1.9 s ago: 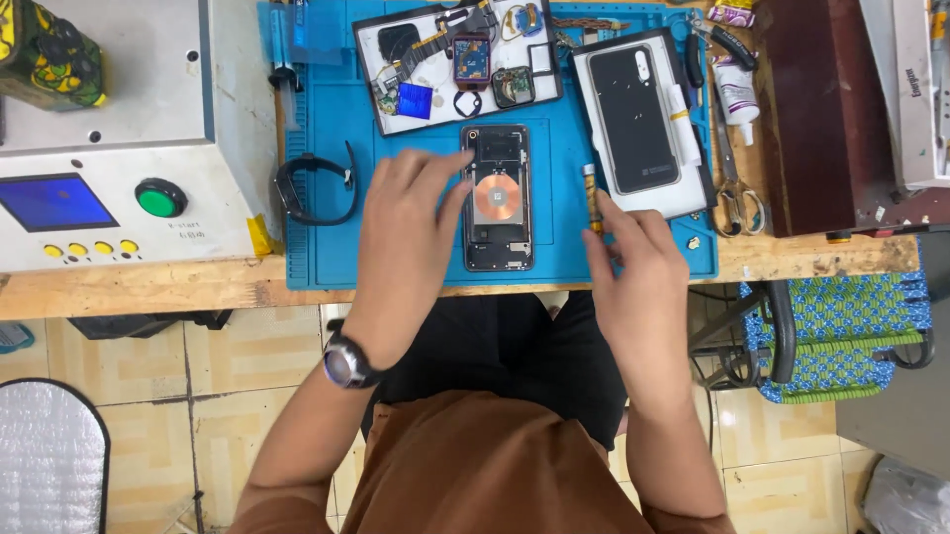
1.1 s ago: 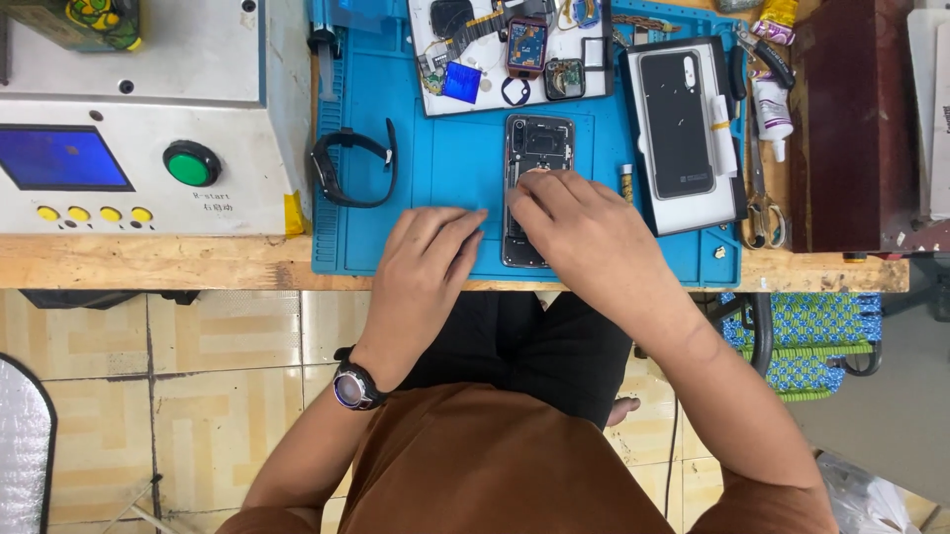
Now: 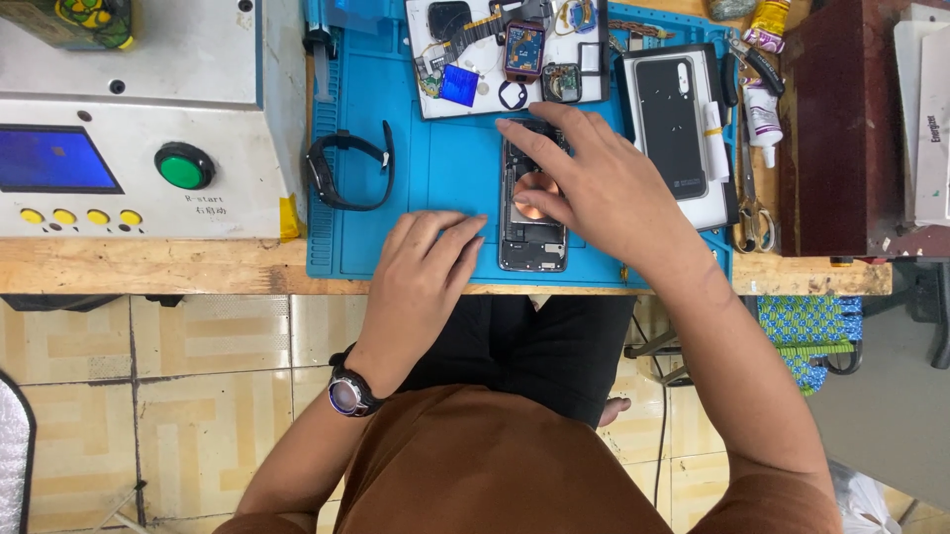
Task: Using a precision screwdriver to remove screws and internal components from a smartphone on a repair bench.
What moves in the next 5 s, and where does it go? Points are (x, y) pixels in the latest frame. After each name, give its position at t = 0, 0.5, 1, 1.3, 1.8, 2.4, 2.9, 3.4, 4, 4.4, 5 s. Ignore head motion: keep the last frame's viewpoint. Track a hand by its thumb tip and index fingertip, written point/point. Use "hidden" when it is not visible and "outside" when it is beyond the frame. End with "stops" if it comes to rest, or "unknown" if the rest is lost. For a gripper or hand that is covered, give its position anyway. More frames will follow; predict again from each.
opened smartphone body: (533, 197) (533, 197) (533, 197) (533, 197) (533, 197) (533, 197) (533, 197) (533, 197) (523, 203) (530, 218) (511, 223)
black cover with copper charging coil: (533, 174) (534, 173) (533, 175) (535, 174) (546, 163) (615, 205) (599, 301) (575, 344) (588, 408) (613, 392) (635, 259)
left hand: (479, 245)/(482, 218) (525, 225)/(526, 181) (518, 224)/(523, 189) (471, 221)/(522, 186) (526, 203)/(552, 171) (631, 270)/(642, 230) (604, 288)/(595, 234) (544, 291)/(565, 247) (510, 230)/(570, 244) (507, 252)/(592, 246) (495, 253)/(549, 175)
right hand: (522, 195)/(506, 123) (557, 165)/(549, 115) (559, 164)/(552, 117) (560, 168)/(554, 118) (565, 154)/(559, 117) (669, 199)/(649, 164) (665, 286)/(630, 249) (637, 334)/(580, 292) (646, 418)/(597, 367) (670, 420)/(620, 366) (618, 299)/(629, 237)

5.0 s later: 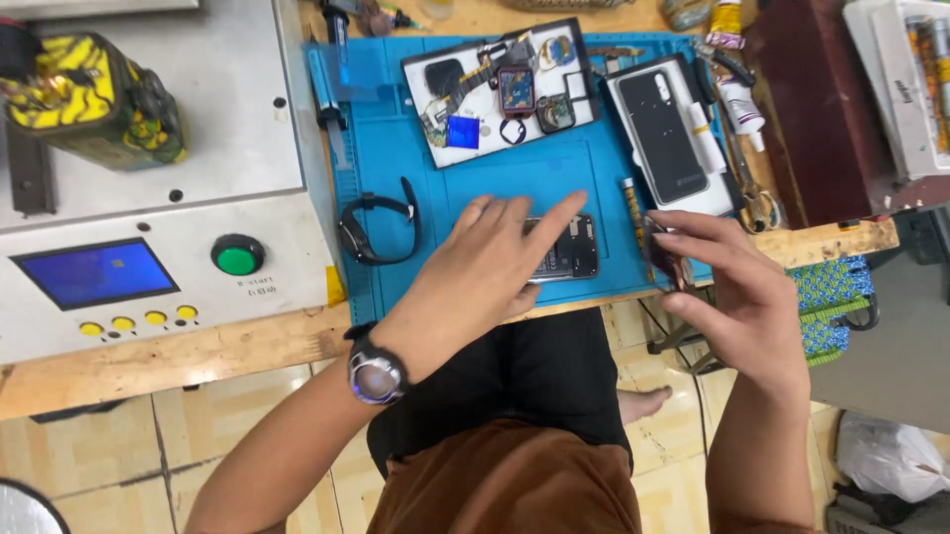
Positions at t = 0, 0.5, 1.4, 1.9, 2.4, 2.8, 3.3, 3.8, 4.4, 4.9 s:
black cover with copper charging coil: (665, 260) (505, 246) (507, 240) (499, 239) (501, 241) (504, 242) (509, 248) (511, 247) (495, 250) (508, 248)
left hand: (530, 279)/(572, 198) (483, 303)/(440, 254) (466, 276)/(458, 252) (448, 273)/(440, 236) (442, 276)/(449, 244) (458, 277)/(447, 251) (463, 271)/(457, 269) (466, 264)/(472, 238) (495, 281)/(489, 239) (486, 304)/(492, 249)
right hand: (665, 301)/(662, 241) (507, 284)/(483, 242) (488, 266)/(470, 240) (485, 274)/(469, 242) (483, 270)/(471, 246) (489, 274)/(469, 248) (492, 268)/(472, 255) (517, 260)/(498, 257) (527, 271)/(506, 249) (658, 263)/(661, 237)

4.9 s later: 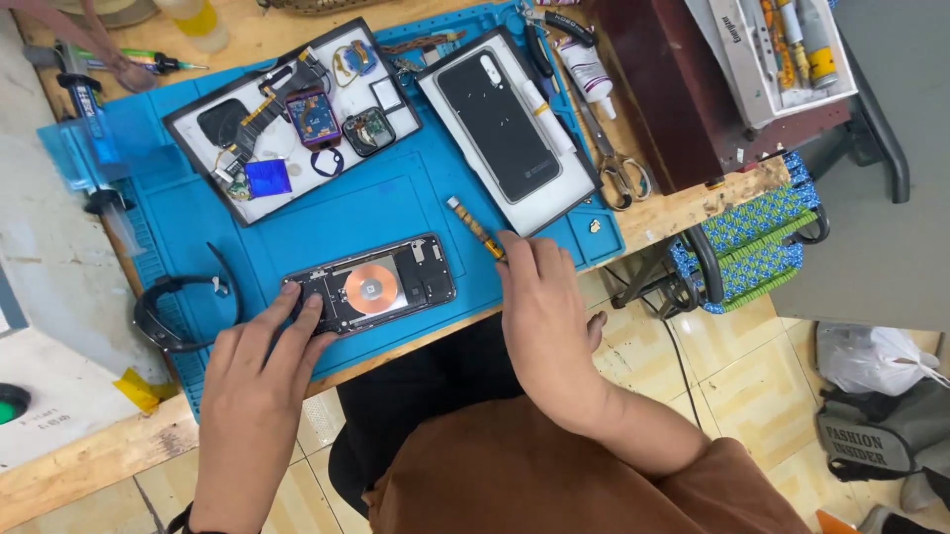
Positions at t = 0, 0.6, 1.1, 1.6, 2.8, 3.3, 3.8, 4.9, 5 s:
yellow precision screwdriver: (482, 236) (548, 67) (534, 62) (498, 247) (482, 276) (493, 278) (386, 255) (311, 288) (300, 294)
left hand: (327, 358)/(314, 301) (328, 349)/(307, 301) (323, 357)/(286, 307) (421, 358)/(385, 332) (415, 385)/(383, 377) (408, 378)/(380, 377) (304, 351)/(276, 315) (281, 341)/(287, 318) (279, 342)/(287, 318)
right hand: (506, 272)/(503, 244) (530, 92)/(543, 77) (519, 89)/(538, 75) (470, 297)/(536, 143) (437, 326)/(522, 195) (445, 325)/(538, 203) (355, 283)/(369, 219) (300, 315)/(248, 281) (293, 329)/(244, 289)

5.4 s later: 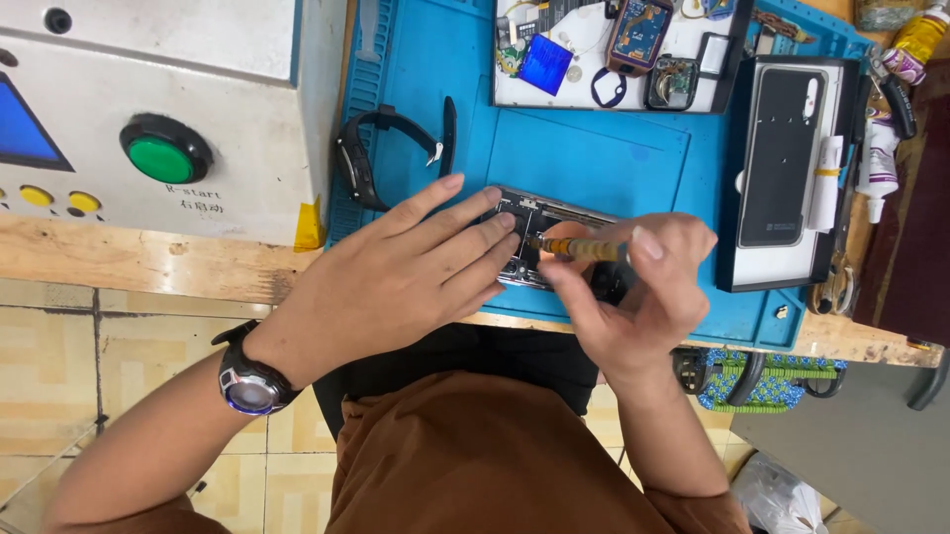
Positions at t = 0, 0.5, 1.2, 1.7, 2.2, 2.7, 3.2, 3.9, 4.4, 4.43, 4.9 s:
yellow precision screwdriver: (585, 248) (592, 246) outside outside (795, 362) (824, 389) (837, 411) (639, 168) (613, 171) (612, 172) (596, 180)
left hand: (501, 286)/(517, 236) (524, 300)/(532, 250) (507, 306)/(536, 262) (556, 355)/(559, 341) (696, 418)/(706, 395) (680, 396)/(687, 381) (680, 394)/(691, 379) (553, 286)/(526, 212) (550, 278)/(521, 208) stops
right hand: (559, 252)/(634, 241) (541, 275)/(607, 237) (920, 182)/outside (907, 222)/outside (759, 381)/(893, 312) (737, 384)/(938, 376) (734, 380)/outside (588, 188)/(704, 138) (570, 192)/(660, 149) (570, 194)/(658, 150) (573, 194)/(646, 149)

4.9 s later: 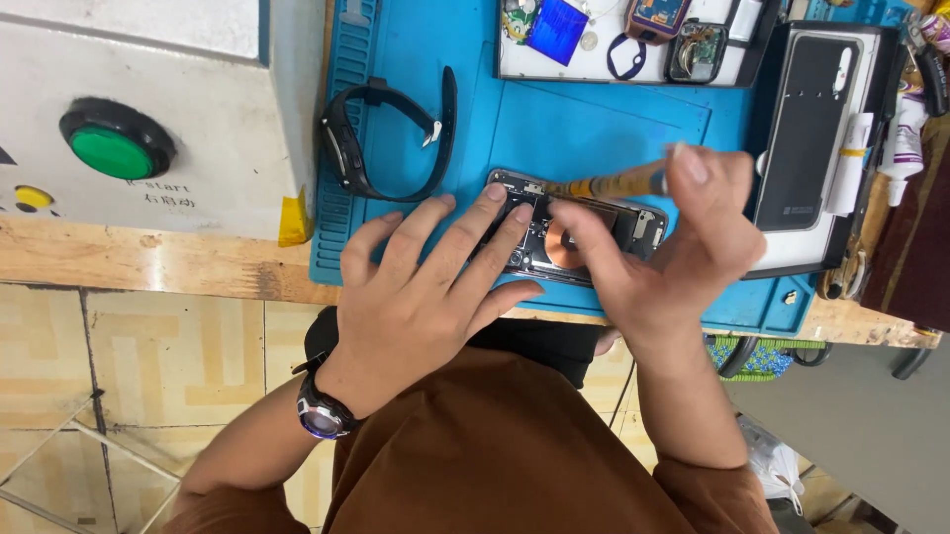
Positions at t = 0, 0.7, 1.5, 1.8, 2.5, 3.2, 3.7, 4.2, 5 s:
yellow precision screwdriver: (609, 185) (608, 190) outside (859, 286) (788, 368) (810, 420) (638, 300) (587, 299) (575, 305)
left hand: (545, 284)/(519, 211) (566, 299)/(543, 223) (560, 294)/(562, 236) (646, 378)/(661, 340) (644, 401)/(654, 395) (624, 368)/(633, 362) (489, 301)/(493, 290) (483, 291)/(498, 279) (484, 301)/(498, 291)
right hand: (581, 196)/(671, 158) (557, 204)/(628, 152) outside (806, 321)/outside (712, 378)/(920, 333) (690, 373)/outside (581, 300)/(730, 316) (555, 296)/(656, 315) (556, 312)/(643, 310)

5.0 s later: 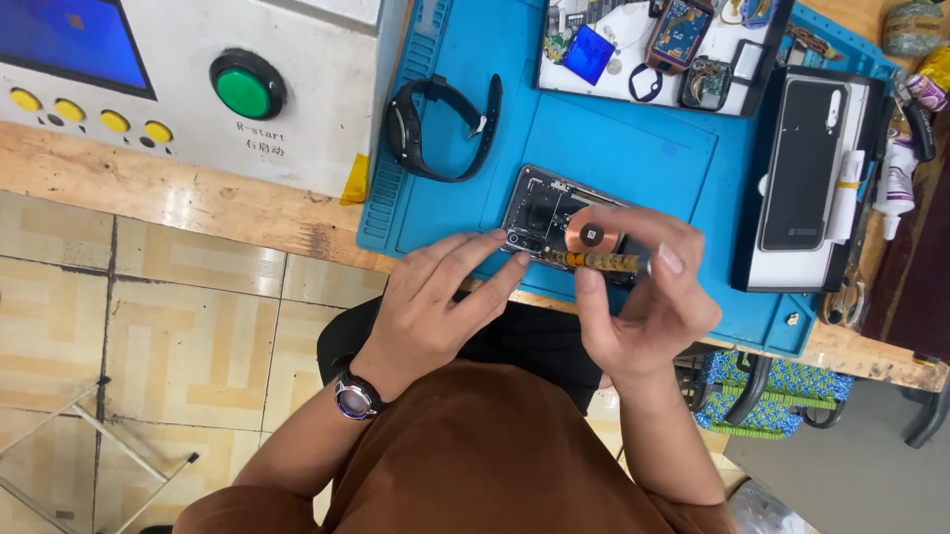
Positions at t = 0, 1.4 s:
yellow precision screwdriver: (597, 261) (628, 282)
left hand: (512, 273)/(526, 263) (531, 286)/(538, 271)
right hand: (578, 273)/(655, 258) (604, 297)/(658, 287)

